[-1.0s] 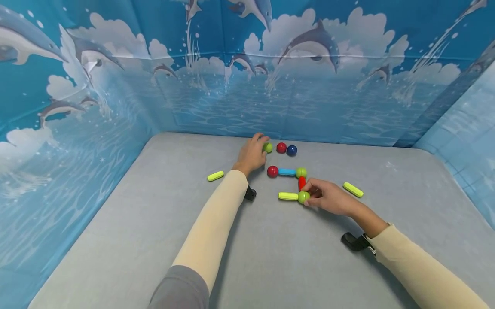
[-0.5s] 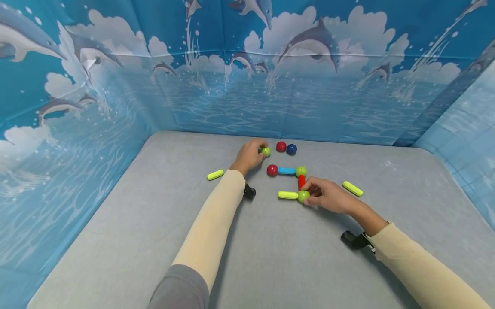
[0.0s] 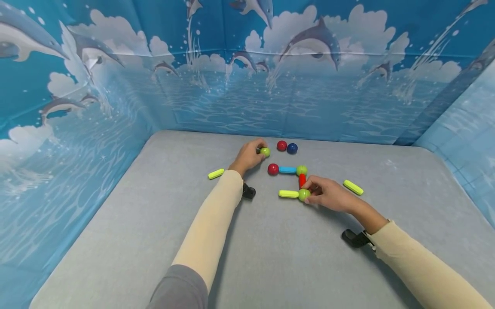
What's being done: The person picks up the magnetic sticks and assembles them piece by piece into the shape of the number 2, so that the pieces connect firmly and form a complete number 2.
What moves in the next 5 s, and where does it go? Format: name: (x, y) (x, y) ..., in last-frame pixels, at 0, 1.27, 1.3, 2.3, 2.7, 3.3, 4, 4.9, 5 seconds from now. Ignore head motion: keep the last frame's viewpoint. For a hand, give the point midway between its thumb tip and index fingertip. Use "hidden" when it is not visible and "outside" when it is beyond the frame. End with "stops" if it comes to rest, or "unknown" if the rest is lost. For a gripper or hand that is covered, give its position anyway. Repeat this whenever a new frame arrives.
green magnetic ball: (265, 152) (260, 182) (260, 182) (266, 190) (268, 191) (269, 189) (267, 184) stops
left hand: (274, 152) (269, 182) (269, 183) (275, 190) (277, 191) (278, 189) (276, 184) (235, 163) (229, 161)

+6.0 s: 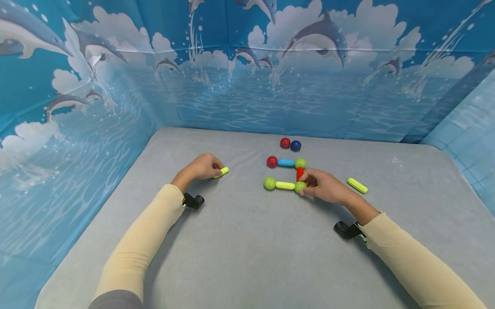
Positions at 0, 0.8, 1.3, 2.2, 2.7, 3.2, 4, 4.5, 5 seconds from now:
yellow-green magnetic stick: (222, 172) (238, 177) (257, 195) (268, 195) stops
left hand: (230, 171) (249, 176) (267, 195) (278, 196) (278, 195) (273, 194) (278, 180) stops
right hand: (308, 189) (308, 189) (308, 189) (309, 189) (308, 188) (308, 189) (307, 189) (307, 189) (309, 175)

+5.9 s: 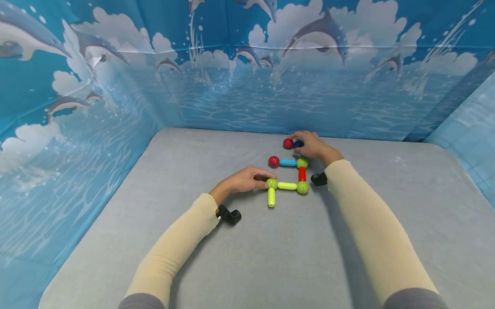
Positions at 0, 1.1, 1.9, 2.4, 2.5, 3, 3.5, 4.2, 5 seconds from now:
red magnetic ball: (288, 143) (302, 138) (320, 191) (302, 205) (298, 205) (278, 215) (273, 209) stops
right hand: (299, 145) (310, 140) (326, 194) (308, 207) (305, 208) (286, 217) (282, 210) (292, 201) (315, 199)

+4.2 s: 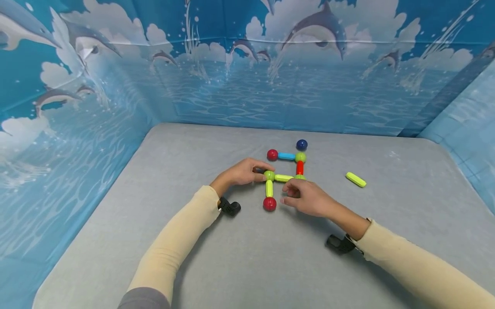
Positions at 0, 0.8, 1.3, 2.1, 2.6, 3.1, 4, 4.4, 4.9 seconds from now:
yellow-green magnetic stick: (356, 179) (356, 179) (356, 179) (356, 180) (331, 188) (296, 202) (288, 204) stops
left hand: (277, 174) (270, 177) (277, 205) stops
right hand: (290, 198) (312, 195) (364, 177) (364, 181) (340, 190) (304, 204) (294, 206) stops

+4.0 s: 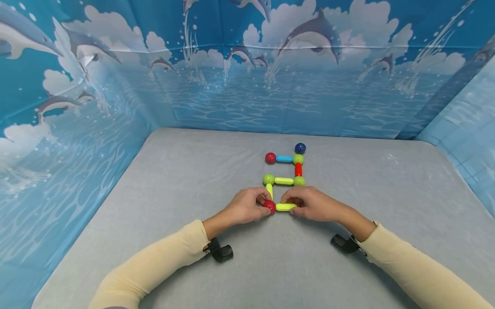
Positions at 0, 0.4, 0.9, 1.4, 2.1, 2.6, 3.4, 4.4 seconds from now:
dark blue magnetic ball: (300, 149) (300, 149) (300, 149) (300, 149) (300, 149) (301, 152) (318, 157) (332, 201)
right hand: (293, 209) (293, 210) (293, 212) (295, 210) (314, 145) (310, 152) (323, 157) (337, 202)

